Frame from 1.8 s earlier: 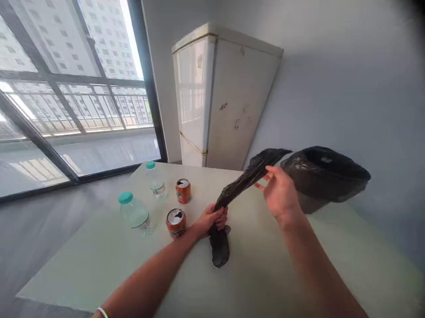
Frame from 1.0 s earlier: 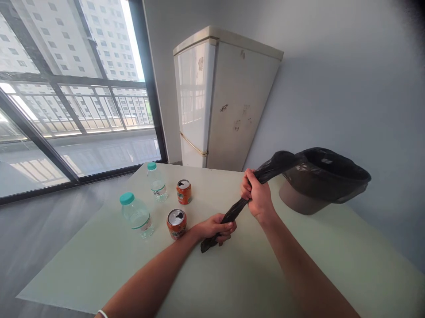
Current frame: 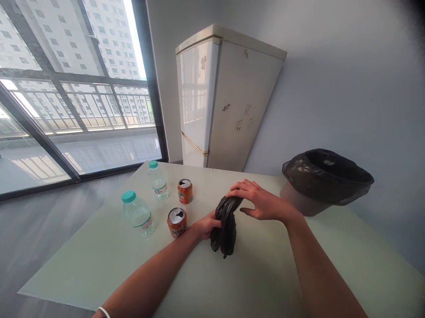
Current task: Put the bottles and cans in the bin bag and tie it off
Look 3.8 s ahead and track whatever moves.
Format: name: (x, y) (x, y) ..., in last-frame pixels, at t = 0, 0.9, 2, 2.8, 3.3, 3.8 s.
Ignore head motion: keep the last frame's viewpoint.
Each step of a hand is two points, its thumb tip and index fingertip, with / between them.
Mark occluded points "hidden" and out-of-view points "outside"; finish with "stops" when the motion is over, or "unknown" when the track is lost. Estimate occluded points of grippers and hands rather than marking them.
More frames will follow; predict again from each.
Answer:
crumpled spare black bin bag: (226, 225) (218, 206) (221, 215) (229, 221) (231, 220) (216, 213)
left hand: (229, 227)/(230, 222) (216, 202)/(225, 214) (218, 201)/(227, 216) (230, 238)/(233, 229) (238, 239)/(228, 230) (230, 226)/(217, 222)
right hand: (242, 208)/(228, 200) (216, 191)/(217, 197) (226, 201)/(222, 205) (235, 222)/(227, 221) (232, 221)/(228, 222) (209, 218)/(216, 217)

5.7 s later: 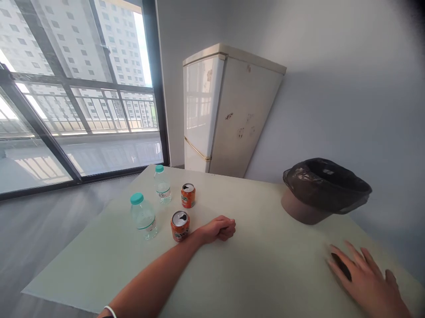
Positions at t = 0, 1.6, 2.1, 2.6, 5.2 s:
clear bottle with teal cap: (144, 217) (144, 217) (141, 202) hidden (243, 186)
clear bottle with teal cap: (163, 184) (163, 184) (163, 184) (163, 184) (275, 175)

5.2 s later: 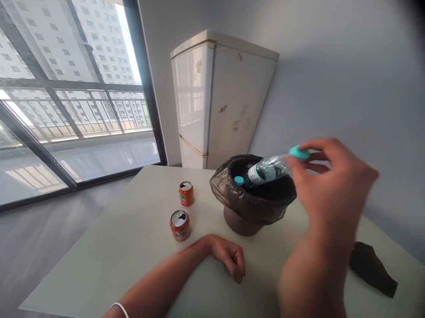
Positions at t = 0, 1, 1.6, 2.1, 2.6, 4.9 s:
orange soda can: (180, 225) (180, 225) (177, 229) (223, 183) (268, 175) hidden
orange soda can: (186, 193) (186, 193) (186, 193) (186, 193) (186, 193) (258, 186)
right hand: (290, 162)/(297, 151) (195, 204)/(191, 201) (177, 228)/(176, 222) (242, 186)/(243, 165) (265, 173)/(267, 164) (270, 187)/(272, 191)

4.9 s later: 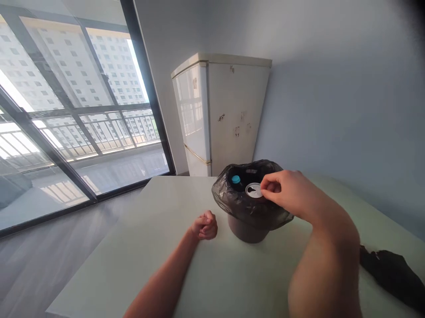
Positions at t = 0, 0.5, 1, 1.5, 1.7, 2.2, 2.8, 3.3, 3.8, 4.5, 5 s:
black bin liner bag: (251, 199) (251, 199) (254, 187) (244, 170) (241, 173) (237, 187) (239, 188) (238, 192) (239, 194) (239, 193) (242, 195)
left hand: (212, 218)/(206, 225) (216, 176)/(213, 192) (202, 166)/(195, 178) (160, 152)/(164, 157) (155, 150)/(166, 155) (192, 160)/(184, 146) (201, 167)/(191, 160) (228, 172)/(230, 164) (243, 183)/(241, 180) (240, 178)/(237, 173) (238, 182)/(246, 178)

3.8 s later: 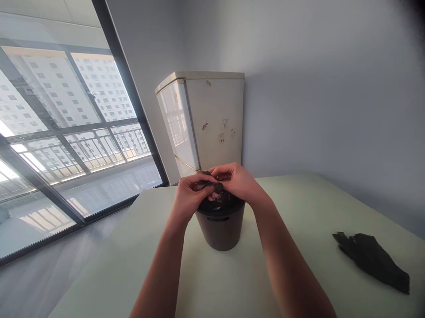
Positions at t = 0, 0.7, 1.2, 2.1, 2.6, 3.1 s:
left hand: (217, 185)/(217, 182) (215, 181)/(213, 176) (216, 184)/(222, 180) (211, 178)/(216, 180) (204, 176)/(203, 176) (205, 181)/(206, 178)
right hand: (211, 185)/(210, 185) (214, 166)/(217, 172) (220, 181)/(217, 165) (214, 182)/(221, 187) (231, 181)/(243, 186) (242, 171)/(251, 179)

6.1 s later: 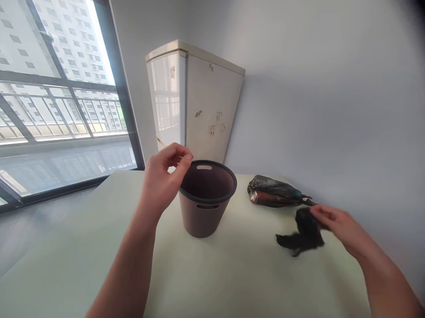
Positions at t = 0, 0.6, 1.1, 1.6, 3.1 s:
crumpled spare black bin bag: hidden (209, 174) (204, 164) (209, 163) (199, 195)
left hand: (191, 157)/(193, 163) (194, 153)/(194, 153) (181, 147)/(184, 150) (162, 143)/(159, 132) (166, 139)/(164, 161)

